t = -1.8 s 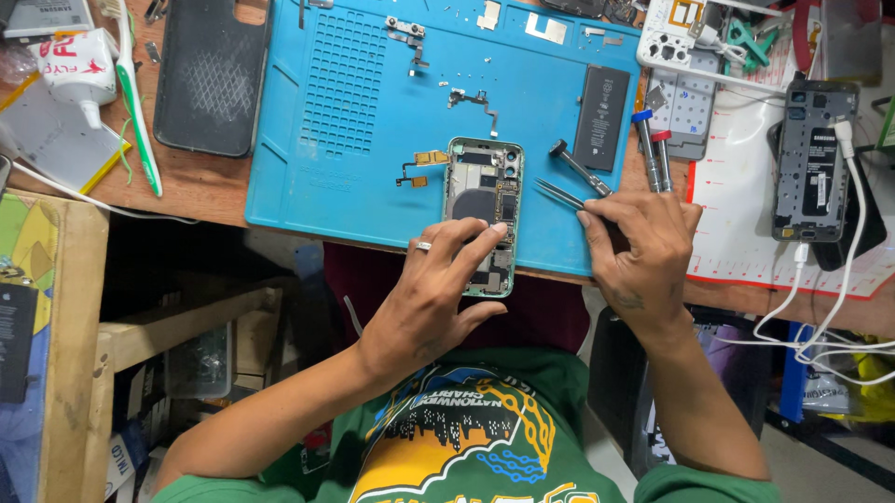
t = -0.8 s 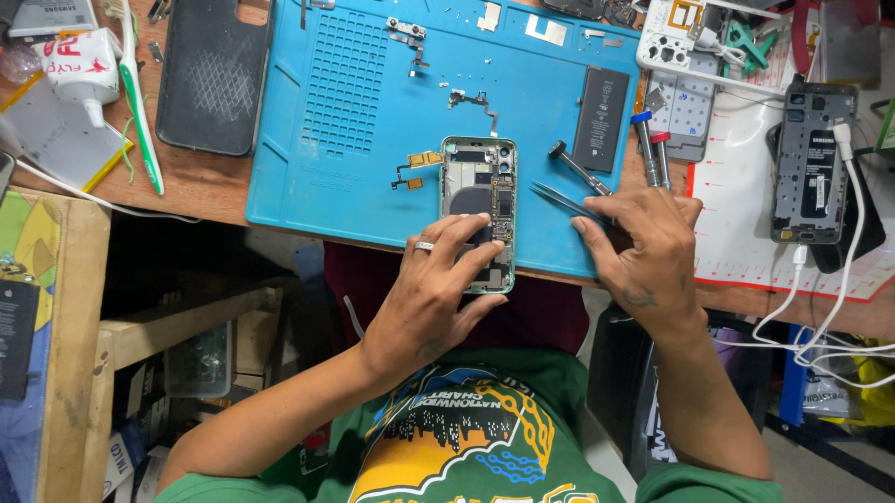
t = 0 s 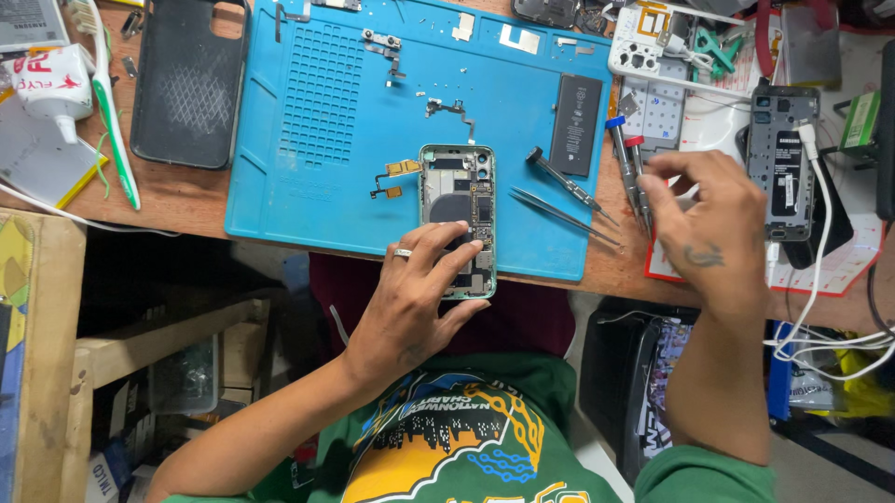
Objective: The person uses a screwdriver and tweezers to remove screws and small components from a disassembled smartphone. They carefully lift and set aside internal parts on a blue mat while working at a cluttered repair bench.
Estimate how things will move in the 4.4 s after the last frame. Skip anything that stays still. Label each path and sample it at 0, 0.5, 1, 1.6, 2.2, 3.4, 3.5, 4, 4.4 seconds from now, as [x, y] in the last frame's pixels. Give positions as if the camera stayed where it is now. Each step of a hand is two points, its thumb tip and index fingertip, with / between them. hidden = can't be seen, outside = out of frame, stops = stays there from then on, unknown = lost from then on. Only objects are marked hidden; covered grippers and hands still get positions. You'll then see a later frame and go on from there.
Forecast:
blue-capped precision screwdriver: [629, 175] [631, 169] [630, 169] [656, 152] [621, 187] [591, 214] [587, 213] [626, 200] [587, 213]
left hand: [481, 310]/[476, 246] [481, 308]/[477, 253] [481, 308]/[476, 268] [480, 306]/[464, 270] [479, 288]/[472, 241] [480, 248]/[475, 242] stops
right hand: [648, 184]/[657, 163] [623, 185]/[639, 168] [622, 183]/[643, 183] [658, 169]/[668, 171] [618, 214]/[622, 182] [578, 242]/[629, 173] [573, 240]/[645, 157] [635, 212]/[636, 193] [598, 222]/[601, 208]

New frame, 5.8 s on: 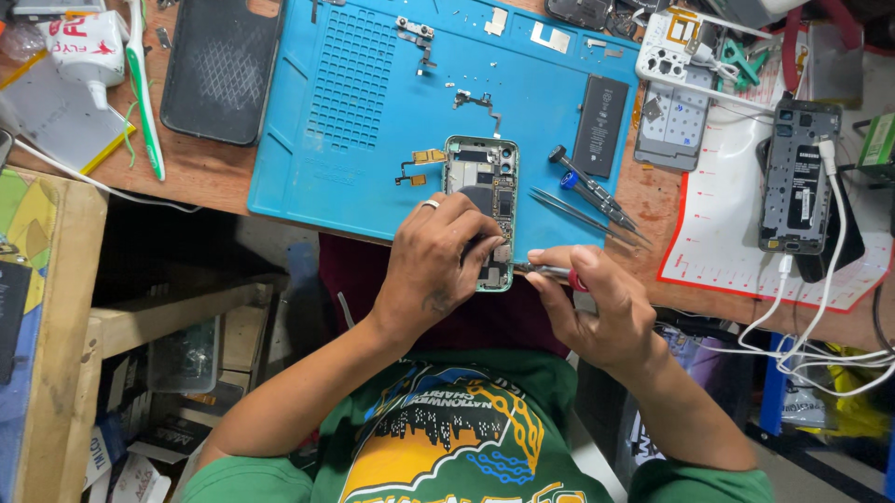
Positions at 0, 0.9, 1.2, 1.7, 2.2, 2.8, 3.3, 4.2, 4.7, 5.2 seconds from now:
red-capped precision screwdriver: [550, 271] [539, 271] [526, 273] [528, 278] [540, 276] [536, 275] [543, 269] [552, 269] [587, 262] [625, 257]
left hand: [496, 241]/[488, 237] [499, 242]/[491, 240] [498, 242]/[490, 238] [499, 243]/[491, 241] [497, 241]/[489, 239] [497, 240]/[486, 238] [475, 235]/[483, 226] [478, 239]/[483, 229] [491, 249]/[495, 238] [534, 266]/[526, 252]
right hand: [532, 278]/[585, 249] [520, 277]/[565, 255] [512, 279]/[548, 258] [507, 288]/[543, 272] [530, 275]/[554, 255] [527, 285]/[555, 266] [547, 273]/[570, 246] [552, 278]/[592, 246] [589, 271]/[656, 236] [622, 266]/[703, 235]

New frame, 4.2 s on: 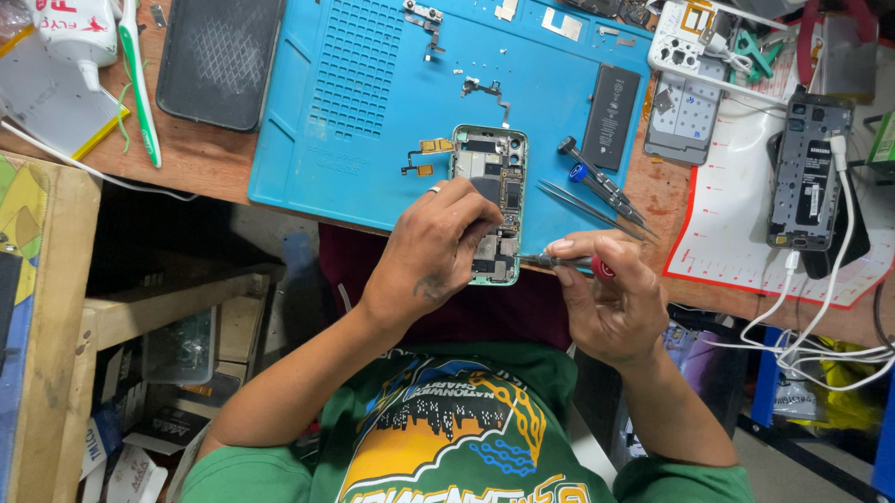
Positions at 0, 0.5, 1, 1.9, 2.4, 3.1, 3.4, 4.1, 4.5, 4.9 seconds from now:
red-capped precision screwdriver: [565, 263] [603, 256] [646, 252] [787, 238] [784, 231] [770, 233] [732, 235] [666, 235] [684, 232] [727, 172]
opened mint-green smartphone chassis: [487, 205] [487, 205] [489, 204] [512, 211] [512, 211] [512, 211] [512, 211] [503, 205] stops
left hand: [485, 230]/[490, 220] [499, 241]/[503, 230] [542, 259]/[534, 244] [671, 35]/[676, 37] [656, 29]/[657, 33] [636, 62]/[640, 66] [546, 217]/[536, 212] [523, 230]/[518, 229] [523, 231]/[519, 227] [524, 238]/[516, 231]
right hand: [560, 272]/[605, 239] [598, 265]/[671, 230] [633, 260]/[719, 229] [742, 249]/[831, 231] [737, 246]/[819, 226] [732, 243]/[828, 218] [704, 242]/[790, 212] [641, 241]/[705, 206] [666, 233]/[733, 200] [691, 189]/[718, 155]

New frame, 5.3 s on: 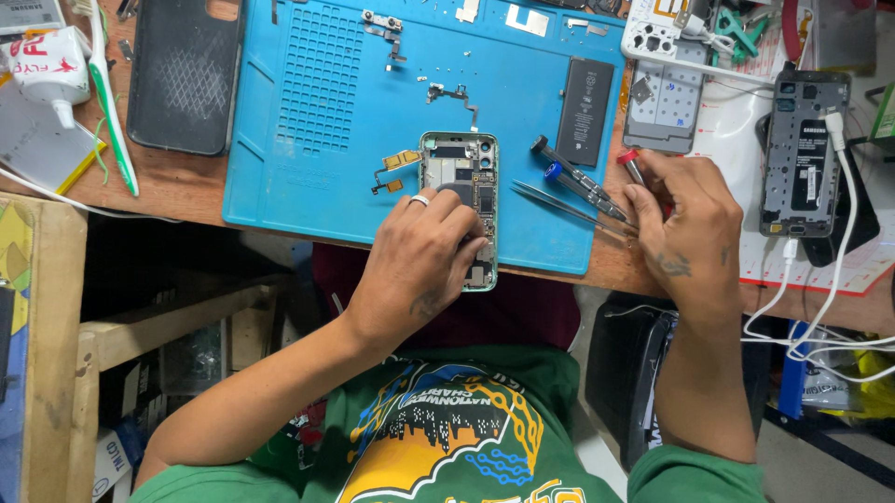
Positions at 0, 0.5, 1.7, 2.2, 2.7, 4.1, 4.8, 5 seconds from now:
metal tweezers: [568, 210] [566, 205] [562, 265] [569, 297] [556, 308] [538, 317] stops
left hand: [480, 244]/[470, 238] [516, 306]/[499, 230] [501, 290]/[481, 221] stops
right hand: [631, 188]/[643, 152] [572, 215]/[580, 200] [567, 292]/[545, 264] [556, 289]/[553, 270] [529, 285]/[541, 288] [514, 292]/[522, 296] stops

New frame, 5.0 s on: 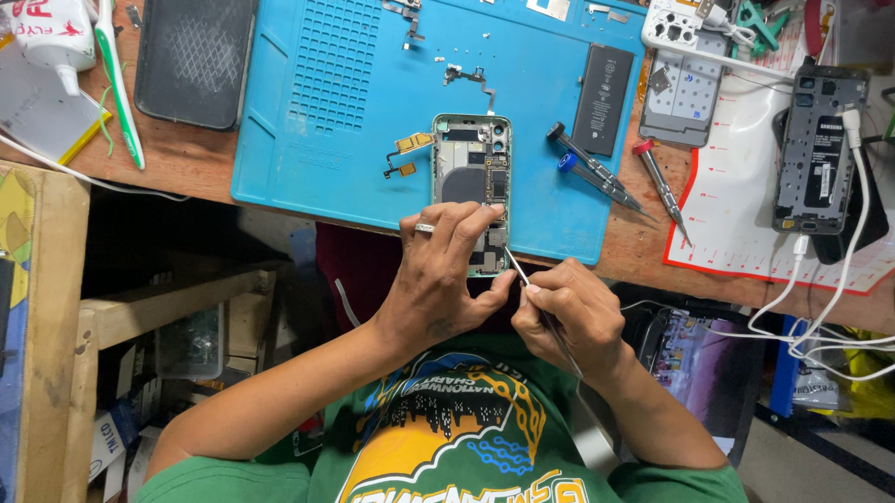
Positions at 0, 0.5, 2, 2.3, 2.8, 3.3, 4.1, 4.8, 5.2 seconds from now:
metal tweezers: [545, 314] [546, 310] [547, 309] [546, 308] [564, 305] [568, 300] [572, 289] [560, 297] [560, 298]
left hand: [505, 279]/[494, 210] [509, 278]/[494, 222] [508, 276]/[492, 227] stops
right hand: [523, 287]/[534, 290] [523, 285]/[535, 287] [527, 282]/[537, 288] [524, 282]/[535, 287] [529, 289]/[537, 265] [523, 267]/[536, 261] [520, 255]/[542, 254] [517, 255]/[534, 264] [515, 255]/[534, 264]

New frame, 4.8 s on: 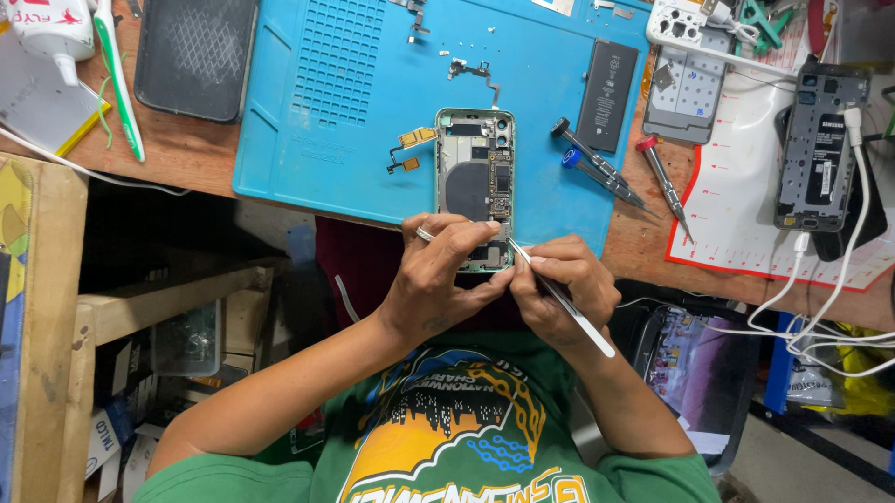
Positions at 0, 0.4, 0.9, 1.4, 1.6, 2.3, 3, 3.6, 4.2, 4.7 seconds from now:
metal tweezers: [562, 296] [562, 296] [563, 294] [566, 291] [563, 293] [564, 292] [584, 262] [588, 261] [587, 245] [588, 225]
right hand: [518, 254]/[537, 263] [517, 254]/[536, 263] [516, 253]/[538, 260] [519, 254]/[542, 259] [518, 254]/[540, 260] [517, 252]/[540, 257] [524, 242]/[544, 240] [528, 244]/[547, 242] [525, 241]/[546, 232] [528, 238]/[543, 226]

